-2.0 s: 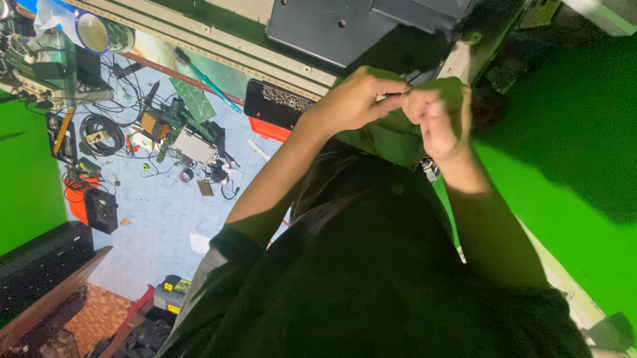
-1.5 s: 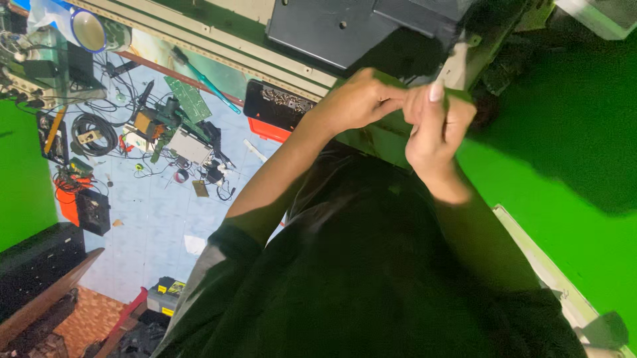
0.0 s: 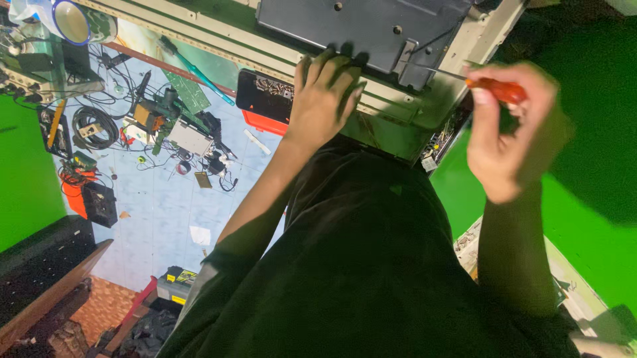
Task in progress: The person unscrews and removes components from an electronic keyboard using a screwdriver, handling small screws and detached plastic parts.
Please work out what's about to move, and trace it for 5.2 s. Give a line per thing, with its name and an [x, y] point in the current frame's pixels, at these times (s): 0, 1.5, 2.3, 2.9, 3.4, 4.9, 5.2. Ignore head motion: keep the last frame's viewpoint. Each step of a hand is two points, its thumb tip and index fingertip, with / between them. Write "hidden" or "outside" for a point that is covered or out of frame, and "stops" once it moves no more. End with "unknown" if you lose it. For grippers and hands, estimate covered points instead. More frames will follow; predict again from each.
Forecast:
red-handled screwdriver: [484, 86] [440, 120] [436, 96] [425, 101] [425, 93] hidden hidden
left hand: [357, 93]/[357, 68] [391, 116]/[407, 93] [399, 96]/[412, 94] [400, 96]/[417, 89] [406, 83]/[419, 72] [390, 91]/[400, 81] [384, 85]/[393, 71]
right hand: [487, 82]/[502, 66] [430, 109]/[420, 98] [428, 90]/[440, 99] [422, 106]/[431, 105] [415, 93]/[429, 85] [411, 98]/[412, 95] [394, 80]/[402, 77]

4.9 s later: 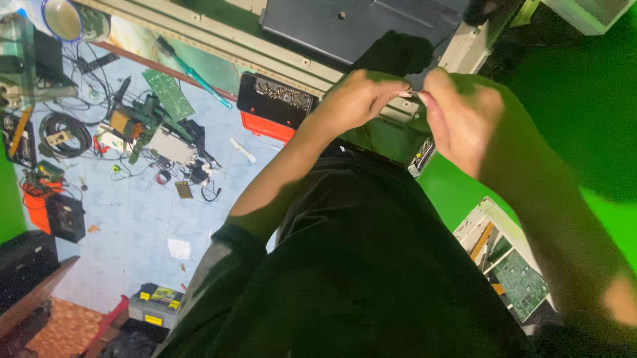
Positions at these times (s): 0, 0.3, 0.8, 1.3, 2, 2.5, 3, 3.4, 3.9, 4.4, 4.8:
red-handled screwdriver: hidden hidden hidden hidden [421, 95] [418, 73] [416, 89] [421, 88] [413, 101] [420, 85] [412, 92]
left hand: [395, 96]/[405, 88] [392, 90]/[401, 77] [398, 100]/[409, 95] [397, 94]/[408, 84] [394, 100]/[413, 93] [397, 86]/[410, 75] [402, 90]/[407, 80] [410, 94]/[409, 86] [403, 99]/[411, 95] [408, 94]/[412, 85] [404, 100]/[417, 85]
right hand: [428, 102]/[429, 99] [412, 85]/[420, 82] [424, 95]/[439, 100] [408, 82]/[426, 77] [412, 97]/[421, 89] [416, 86]/[404, 53] [412, 98]/[414, 78] [424, 82]/[425, 45] [405, 104]/[413, 70] [411, 83]/[437, 44] [409, 95]/[414, 67]

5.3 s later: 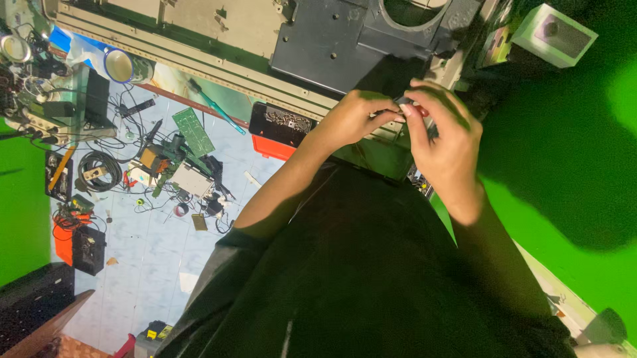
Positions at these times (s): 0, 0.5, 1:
red-handled screwdriver: [419, 110] [419, 107] [440, 107]
left hand: [397, 120]/[399, 112] [397, 115]/[397, 104] [372, 107]/[375, 104]
right hand: [407, 105]/[413, 91] [411, 109]/[418, 93] [439, 107]/[447, 99]

